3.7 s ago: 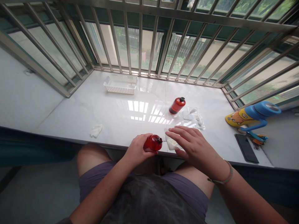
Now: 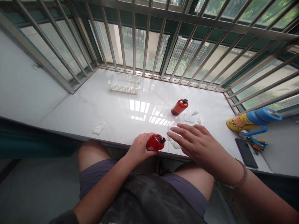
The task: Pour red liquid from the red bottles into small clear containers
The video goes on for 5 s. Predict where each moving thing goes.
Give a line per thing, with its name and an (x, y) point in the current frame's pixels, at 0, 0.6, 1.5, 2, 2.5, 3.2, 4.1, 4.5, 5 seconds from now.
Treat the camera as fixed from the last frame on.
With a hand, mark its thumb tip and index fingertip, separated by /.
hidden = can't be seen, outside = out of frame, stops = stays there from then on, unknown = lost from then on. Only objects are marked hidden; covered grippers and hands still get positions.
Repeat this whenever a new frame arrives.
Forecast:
red bottle with white label: (156, 142) (156, 142) (153, 114) (154, 109) stops
clear square container: (176, 141) (174, 141) (196, 145) (188, 134) (175, 120) stops
crumpled white tissue: (99, 128) (99, 128) (99, 128) (99, 128) (99, 128) (101, 126) (141, 120) (151, 122) (172, 128)
left hand: (158, 153)/(157, 135) (158, 154)/(156, 135) (158, 120)/(152, 109) (159, 113)/(152, 104) (151, 117)/(148, 110) (103, 129)/(102, 128) (140, 123)/(141, 124) (151, 126)/(153, 127) (169, 130)/(171, 132)
right hand: (181, 142)/(168, 135) (179, 142)/(166, 134) (195, 150)/(203, 140) (190, 140)/(197, 129) (177, 123)/(181, 115) (194, 133)/(200, 127) (196, 139)/(199, 136) (196, 139)/(198, 136) (196, 140)/(197, 136)

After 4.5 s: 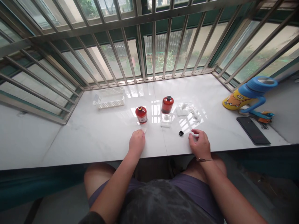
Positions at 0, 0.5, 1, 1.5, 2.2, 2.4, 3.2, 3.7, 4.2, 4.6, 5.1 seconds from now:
crumpled white tissue: (143, 130) (164, 129) (175, 129) (175, 138) (168, 139) (180, 137) (149, 130) (165, 133) (163, 152) (143, 147) (143, 138)
left hand: (143, 134)/(146, 134) (163, 133)/(165, 134) (172, 132)/(174, 133) (172, 141)/(174, 142) (168, 140)/(169, 141) (177, 140)/(179, 141) (149, 132)/(150, 133) (162, 137)/(164, 138) (161, 149)/(161, 151) (140, 144)/(142, 143) (141, 142)/(143, 139)

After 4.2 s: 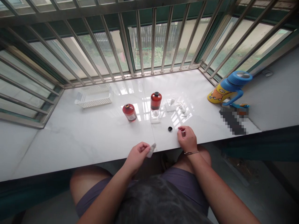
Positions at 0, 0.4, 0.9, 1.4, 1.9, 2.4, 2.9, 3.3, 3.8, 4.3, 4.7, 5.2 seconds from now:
red bottle with white label: (129, 112) (129, 112) (129, 112) (129, 112) (129, 112) (129, 112) (129, 112) (129, 112) (129, 112) (129, 112) (130, 114) (131, 147)
crumpled white tissue: (151, 150) (130, 147) (131, 137) (162, 158) (100, 150) (142, 137) (134, 150) (89, 149) (85, 150) stops
black bottle cap: (170, 129) (170, 129) (170, 129) (170, 129) (170, 129) (170, 129) (170, 129) (170, 129) (170, 129) (169, 131) (163, 145) (156, 151)
left hand: (150, 147)/(150, 149) (128, 143)/(131, 142) (130, 141)/(132, 138) (159, 160)/(162, 158) (103, 146)/(103, 146) (142, 140)/(144, 138) (136, 145)/(138, 145) (95, 147)/(93, 147) (108, 145)/(108, 142) (130, 126)/(123, 117) (136, 116)/(127, 108) (137, 152)/(130, 137)
right hand: (180, 131)/(179, 129) (179, 131)/(179, 129) (179, 131)/(178, 129) (178, 131)/(178, 129) (178, 132)/(178, 129) (178, 132)/(177, 130) (178, 132)/(177, 130) (177, 132)/(177, 130) (175, 131)/(176, 129) (166, 132)/(167, 129) (161, 148)/(162, 143) (154, 157)/(153, 148)

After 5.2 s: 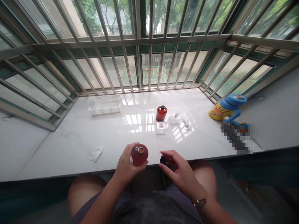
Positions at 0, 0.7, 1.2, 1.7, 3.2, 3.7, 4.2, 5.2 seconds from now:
red bottle with white label: (139, 154) (144, 175) (148, 177) (147, 174) (170, 143) (180, 128) stops
clear square container: (161, 128) (161, 128) (161, 128) (161, 128) (161, 128) (161, 127) (154, 132) (150, 150)
black bottle cap: (164, 160) (148, 169) (156, 175) (155, 176) (177, 137) (185, 123) stops
white pump dispenser top: (185, 123) (185, 123) (185, 123) (185, 123) (185, 123) (188, 123) (190, 123) (194, 130)
left hand: (145, 160)/(139, 144) (144, 183)/(147, 161) (145, 185)/(150, 163) (148, 181)/(148, 160) (171, 153)/(163, 132) (162, 134)/(158, 120) (157, 140)/(153, 127) (152, 155)/(149, 142)
right hand: (162, 165)/(161, 156) (154, 178)/(146, 174) (153, 183)/(155, 173) (156, 185)/(158, 175) (174, 138)/(181, 137) (191, 118)/(193, 119) (193, 128)/(184, 125) (189, 133)/(190, 125)

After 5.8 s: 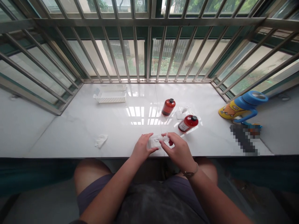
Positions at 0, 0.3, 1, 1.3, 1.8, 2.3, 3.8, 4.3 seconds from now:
clear square container: (156, 142) (154, 142) (155, 143) (155, 143) (156, 143) (155, 143) (204, 131) (185, 125)
white pump dispenser top: (162, 140) (158, 141) (156, 141) (157, 141) (158, 141) (158, 140) (207, 126) (189, 121)
left hand: (157, 149)/(154, 134) (157, 148)/(154, 135) (157, 149)/(154, 134) (157, 149)/(154, 134) (157, 149)/(154, 134) (156, 147)/(154, 135) (107, 184)/(107, 177) (93, 172)/(86, 169)
right hand: (161, 141)/(161, 138) (157, 142)/(158, 138) (163, 149)/(166, 134) (163, 151)/(164, 135) (163, 150)/(166, 138) (155, 141)/(161, 139) (202, 126)/(213, 124) (183, 122)/(192, 119)

